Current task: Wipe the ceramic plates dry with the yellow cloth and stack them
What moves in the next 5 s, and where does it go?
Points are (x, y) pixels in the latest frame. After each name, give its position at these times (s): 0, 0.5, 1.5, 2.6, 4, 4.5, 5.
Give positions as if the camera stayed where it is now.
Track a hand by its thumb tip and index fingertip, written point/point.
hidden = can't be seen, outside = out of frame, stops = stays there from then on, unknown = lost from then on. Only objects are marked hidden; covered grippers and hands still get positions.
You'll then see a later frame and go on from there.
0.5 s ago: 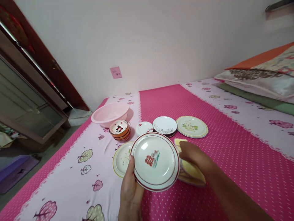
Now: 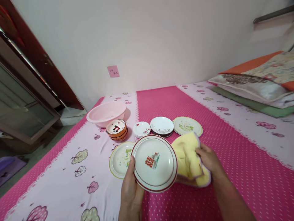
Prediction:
yellow cloth: (190, 160) (179, 168) (171, 165) (161, 172) (173, 166) (174, 165) hidden
red-rimmed plate with red emblem: (154, 163) (158, 167) (158, 172) (145, 160) (157, 165) (155, 157) (164, 174)
left hand: (136, 157)/(139, 150) (141, 158)/(146, 152) (143, 160)/(147, 153) (126, 159)/(137, 152) (137, 156)/(145, 148) (156, 168)/(146, 150) (162, 175)/(156, 154)
right hand: (194, 148)/(188, 146) (180, 157)/(175, 153) (155, 172)/(141, 160) (148, 186)/(139, 179) (168, 150)/(167, 146) (173, 144)/(171, 147) unknown

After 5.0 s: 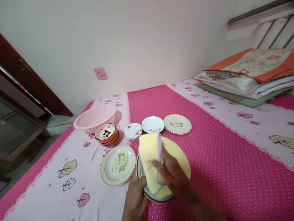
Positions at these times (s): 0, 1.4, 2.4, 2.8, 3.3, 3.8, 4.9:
yellow cloth: hidden (155, 171) (164, 167) (147, 174) (148, 176) (145, 177) (176, 166)
red-rimmed plate with red emblem: (155, 175) (137, 163) (145, 168) (133, 159) (137, 161) (134, 157) (156, 161)
left hand: (153, 176)/(147, 156) (133, 169)/(127, 157) (134, 162)/(131, 157) (124, 165)/(124, 161) (122, 161)/(129, 154) (129, 163)/(131, 154) (155, 173)/(149, 157)

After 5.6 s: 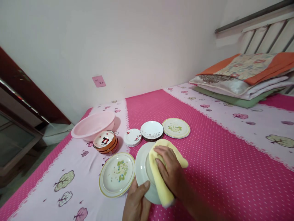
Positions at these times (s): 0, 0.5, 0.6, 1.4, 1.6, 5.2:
yellow cloth: (163, 169) (166, 166) (167, 169) (161, 166) (168, 161) (158, 171)
red-rimmed plate with red emblem: (154, 172) (157, 176) (157, 174) (145, 163) (150, 166) (142, 171)
left hand: (149, 179)/(146, 161) (157, 185)/(150, 166) (160, 188)/(155, 166) (126, 171)/(130, 160) (139, 168)/(144, 158) (126, 171)/(136, 161)
right hand: (158, 159)/(153, 150) (149, 175)/(143, 169) (156, 164)/(152, 156) (144, 185)/(131, 174) (151, 171)/(139, 160) (156, 167)/(152, 151)

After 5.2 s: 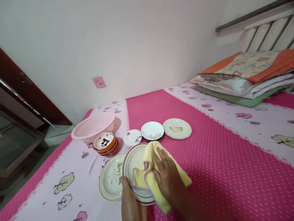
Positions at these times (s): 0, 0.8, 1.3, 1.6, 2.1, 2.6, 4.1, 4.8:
yellow cloth: (158, 174) (159, 171) (167, 174) stops
red-rimmed plate with red emblem: (143, 174) (129, 171) (138, 175) (141, 174) (167, 140) (185, 130) (177, 127) (177, 127)
left hand: (126, 174)/(137, 163) (107, 177)/(118, 164) (111, 175)/(120, 164) (117, 174)/(127, 160) (128, 176)/(131, 167) (127, 176)/(128, 169) (164, 185)/(169, 192) (107, 184)/(98, 191)
right hand: (157, 169)/(153, 153) (159, 173)/(155, 179) (164, 159)/(160, 169) (161, 164)/(160, 171) (182, 144)/(181, 147) (193, 134)/(196, 137) (158, 161)/(158, 162) (163, 161)/(163, 159)

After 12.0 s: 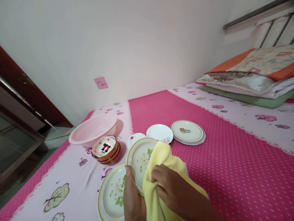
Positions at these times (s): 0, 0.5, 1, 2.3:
yellow cloth: (169, 178) (180, 160) (187, 189) (173, 187)
yellow-rimmed plate with green floral pattern: (146, 166) (169, 182) (166, 200) (151, 177)
left hand: (134, 164)/(144, 155) (159, 171)/(158, 165) (171, 185)/(174, 180) (137, 165)/(136, 161)
right hand: (161, 180)/(157, 183) (184, 142)/(181, 142) (170, 182)/(164, 177) (167, 163)/(161, 154)

